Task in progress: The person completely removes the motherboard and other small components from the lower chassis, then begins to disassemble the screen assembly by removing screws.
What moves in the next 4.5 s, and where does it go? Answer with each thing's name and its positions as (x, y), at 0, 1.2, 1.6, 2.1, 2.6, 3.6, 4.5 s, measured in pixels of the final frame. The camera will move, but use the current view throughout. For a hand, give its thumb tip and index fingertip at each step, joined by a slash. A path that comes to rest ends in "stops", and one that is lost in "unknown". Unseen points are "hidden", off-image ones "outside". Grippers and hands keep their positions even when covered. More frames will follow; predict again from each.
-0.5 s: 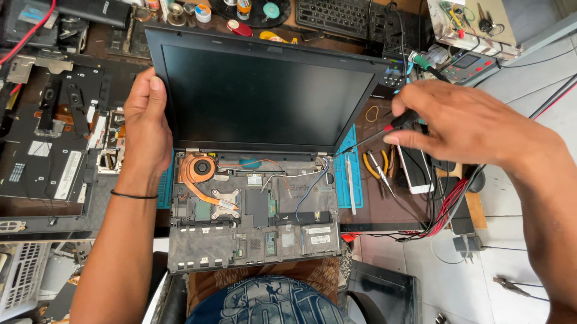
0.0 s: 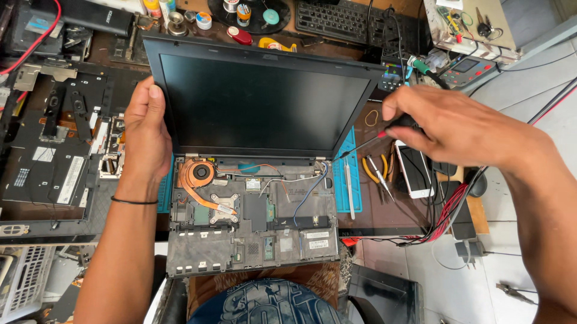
red and black screwdriver: (377, 138) (388, 147) (384, 152) (407, 161) (278, 153) (250, 150) (189, 138)
left hand: (157, 94)/(170, 79) (160, 98)/(170, 78) (162, 101)/(165, 78) (176, 129)/(177, 130) (201, 147)/(198, 137) (141, 127)/(161, 118) (171, 127)/(173, 102)
right hand: (400, 139)/(395, 125) (408, 147)/(410, 140) (416, 148)/(409, 149) (420, 170)/(430, 169) (302, 163)/(298, 162) (279, 176)/(267, 162) (201, 121)/(209, 109)

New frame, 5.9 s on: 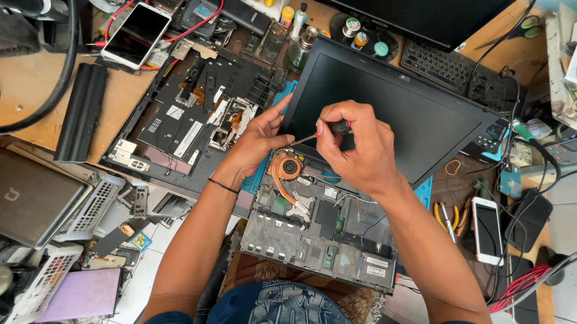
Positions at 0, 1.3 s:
red and black screwdriver: (314, 136) (302, 126)
left hand: (295, 145)/(292, 98) (294, 114)/(300, 103)
right hand: (322, 124)/(329, 125) (311, 123)/(311, 107)

